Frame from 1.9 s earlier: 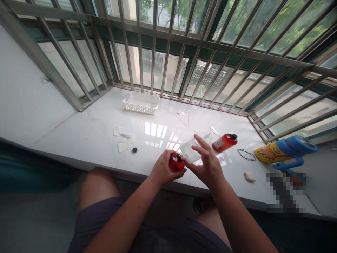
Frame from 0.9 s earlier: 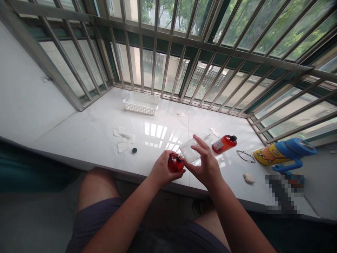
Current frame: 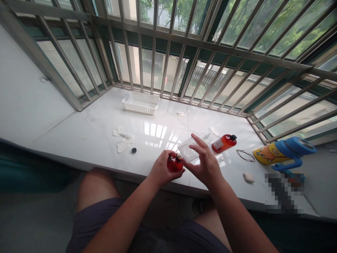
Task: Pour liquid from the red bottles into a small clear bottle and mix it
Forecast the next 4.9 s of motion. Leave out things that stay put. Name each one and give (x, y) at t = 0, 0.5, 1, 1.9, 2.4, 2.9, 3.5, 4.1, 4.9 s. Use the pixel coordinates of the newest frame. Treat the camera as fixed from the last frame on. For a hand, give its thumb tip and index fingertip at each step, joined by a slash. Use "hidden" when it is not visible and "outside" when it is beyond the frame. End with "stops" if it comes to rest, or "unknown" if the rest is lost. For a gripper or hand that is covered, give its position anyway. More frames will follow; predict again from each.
red bottle with white label: (175, 163) (174, 163) (174, 163) (169, 160) (167, 144) (167, 146) (167, 146) (169, 144) (171, 144)
clear square bottle: (190, 150) (188, 150) (189, 150) (200, 160) (201, 163) stops
black bottle cap: (134, 150) (134, 150) (134, 150) (134, 150) (134, 150) (136, 150) (172, 136) stops
left hand: (183, 171)/(174, 154) (182, 171)/(173, 155) (182, 171)/(174, 154) (177, 168)/(169, 152) (174, 152)/(165, 136) (139, 151)/(139, 149) (173, 138)/(170, 134) (185, 142)/(174, 138) (181, 141)/(175, 136)
right hand: (184, 159)/(189, 147) (182, 159)/(188, 148) (183, 159)/(190, 146) (203, 156)/(205, 153) (215, 160)/(210, 158) (217, 161)/(211, 159) (214, 159)/(211, 158) stops

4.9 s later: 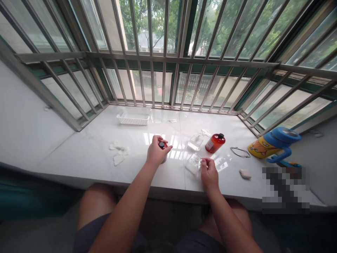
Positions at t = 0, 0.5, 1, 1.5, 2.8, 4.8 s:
red bottle with white label: (163, 150) (163, 151) (162, 150) (163, 150) (163, 151) (190, 148)
clear square bottle: (195, 165) (194, 166) (194, 165) (194, 165) (194, 165) (187, 169)
black bottle cap: (162, 145) (162, 145) (162, 145) (162, 145) (162, 145) (192, 142)
left hand: (170, 147)/(164, 142) (170, 147)/(164, 145) (170, 147)/(164, 145) (170, 147)/(165, 145) (170, 147)/(162, 144) (128, 147)/(131, 144)
right hand: (204, 160)/(202, 161) (204, 160)/(203, 161) (205, 160)/(203, 160) (204, 160)/(202, 161) (203, 160)/(202, 161) (184, 172)/(188, 161)

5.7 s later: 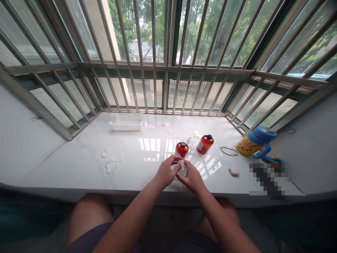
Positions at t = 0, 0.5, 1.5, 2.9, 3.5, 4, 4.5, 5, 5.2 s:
left hand: (181, 166)/(183, 160) (184, 173)/(184, 164) (188, 178)/(184, 164) stops

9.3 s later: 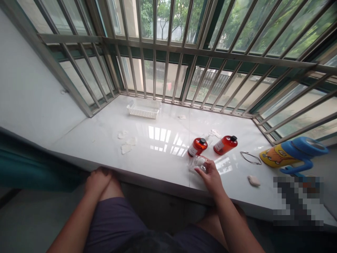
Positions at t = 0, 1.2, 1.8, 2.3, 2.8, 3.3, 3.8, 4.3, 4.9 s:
red bottle with white label: (197, 148) (197, 148) (204, 154) (207, 158) (207, 158) (207, 158) (207, 158) (204, 150) (198, 132)
red bottle with white label: (225, 145) (225, 145) (225, 145) (225, 145) (225, 145) (225, 145) (184, 137) (179, 140) (179, 140)
clear square bottle: (198, 164) (222, 167) (224, 166) (226, 165) (225, 166) (219, 164) stops
black bottle cap: (202, 141) (202, 141) (210, 147) (214, 152) (214, 152) (214, 152) (214, 152) (209, 141) (204, 125)
small clear bottle: (207, 138) (207, 138) (207, 138) (209, 135) (169, 134) (146, 133) stops
white bottle cap: (202, 162) (227, 165) (226, 162) (226, 161) stops
left hand: (111, 168)/(103, 170) (148, 191)/(142, 189) (206, 148)/(205, 148) (215, 138)/(210, 133) (172, 134)/(171, 135) (149, 130)/(149, 131) stops
right hand: (197, 169)/(203, 164) (219, 167)/(228, 165) (220, 165)/(227, 161) (221, 165)/(228, 160) (220, 166)/(232, 160) (228, 141)/(234, 137) (189, 137)/(190, 126) (207, 153)/(201, 138) (218, 158)/(217, 148)

